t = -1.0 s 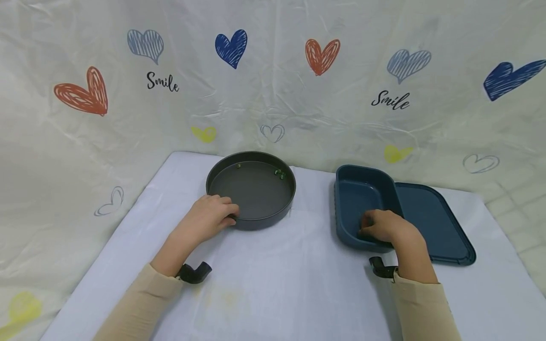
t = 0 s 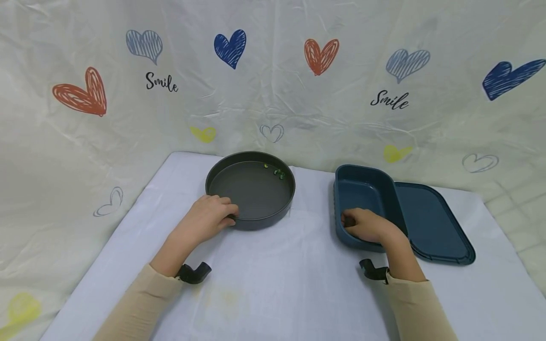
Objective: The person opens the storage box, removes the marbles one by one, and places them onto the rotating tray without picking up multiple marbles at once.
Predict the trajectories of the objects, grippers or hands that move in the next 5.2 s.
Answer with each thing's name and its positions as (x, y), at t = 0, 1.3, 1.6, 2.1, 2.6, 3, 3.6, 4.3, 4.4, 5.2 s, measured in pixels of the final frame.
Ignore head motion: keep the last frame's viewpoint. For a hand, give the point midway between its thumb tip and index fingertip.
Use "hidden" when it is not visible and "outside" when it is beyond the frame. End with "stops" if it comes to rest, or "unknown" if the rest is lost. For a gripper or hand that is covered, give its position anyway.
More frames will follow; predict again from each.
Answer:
blue glass marble: hidden hidden (345, 195) (331, 198) (329, 199) (326, 201) (330, 198) (321, 200) (316, 200) (289, 167)
right hand: (353, 229) (355, 205) (352, 195) (342, 197) (340, 199) (338, 198) (341, 198) (329, 200) (326, 200) (298, 165)

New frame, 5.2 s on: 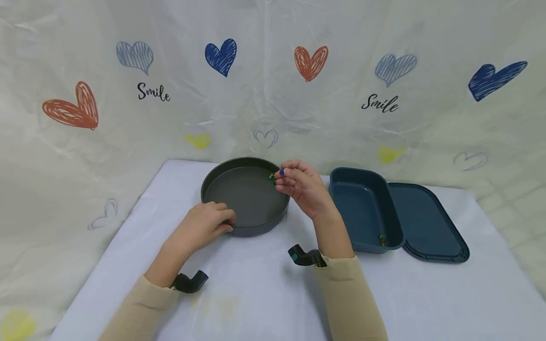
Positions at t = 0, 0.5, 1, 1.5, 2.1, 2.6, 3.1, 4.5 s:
blue glass marble: (282, 172) (255, 191) hidden hidden hidden hidden (268, 174) (268, 174)
right hand: (291, 170) (263, 189) (253, 203) (250, 216) (252, 209) (325, 207) (359, 217) (361, 234)

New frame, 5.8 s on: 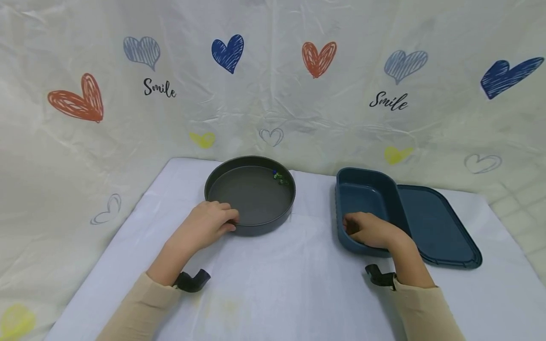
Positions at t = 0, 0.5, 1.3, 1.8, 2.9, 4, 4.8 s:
yellow-green glass marble: hidden hidden hidden hidden (321, 206) (260, 193) hidden
right hand: (356, 236) (358, 236) (356, 233) (355, 222) (332, 202) (269, 189) (259, 204)

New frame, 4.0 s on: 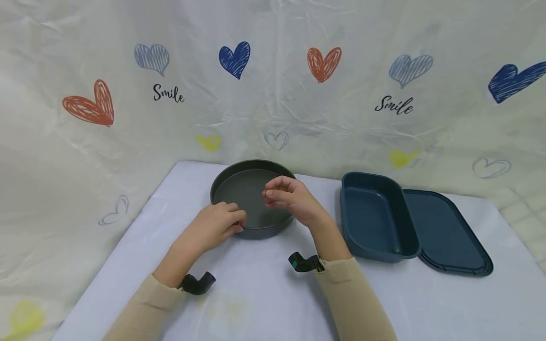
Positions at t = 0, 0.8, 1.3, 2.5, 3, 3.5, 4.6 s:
yellow-green glass marble: (264, 196) hidden hidden hidden hidden (288, 189) (288, 189)
right hand: (273, 192) (264, 206) (261, 216) (262, 212) (327, 202) (365, 210) (376, 229)

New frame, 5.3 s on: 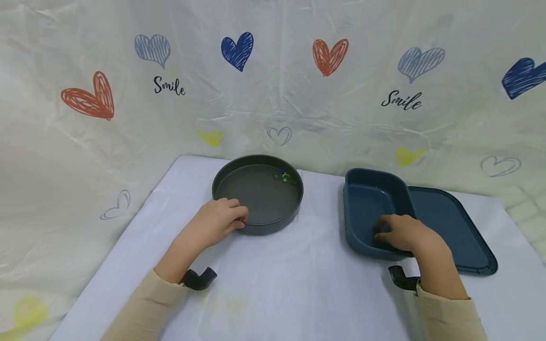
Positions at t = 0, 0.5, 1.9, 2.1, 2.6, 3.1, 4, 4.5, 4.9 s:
teal-green glass marble: hidden hidden hidden hidden hidden hidden (338, 204) (320, 206) (298, 198)
right hand: (383, 235) (365, 237) (364, 235) (364, 234) (365, 231) (360, 213) (348, 206) (328, 205) (307, 198)

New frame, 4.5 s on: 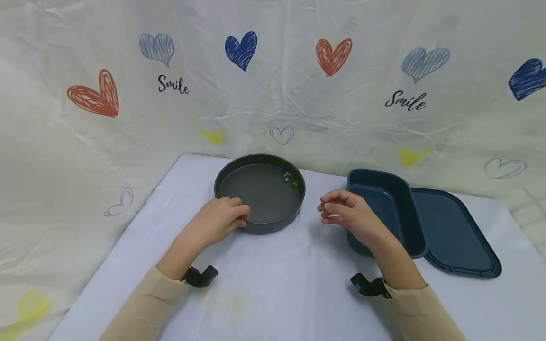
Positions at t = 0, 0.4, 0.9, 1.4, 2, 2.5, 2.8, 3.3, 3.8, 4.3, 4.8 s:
teal-green glass marble: (322, 206) (301, 197) (275, 196) (259, 197) hidden hidden hidden hidden hidden hidden (246, 185)
right hand: (330, 205) (308, 197) (283, 193) (267, 194) (263, 206) (262, 213) (261, 214) (263, 205) (314, 206) (370, 202) (380, 209)

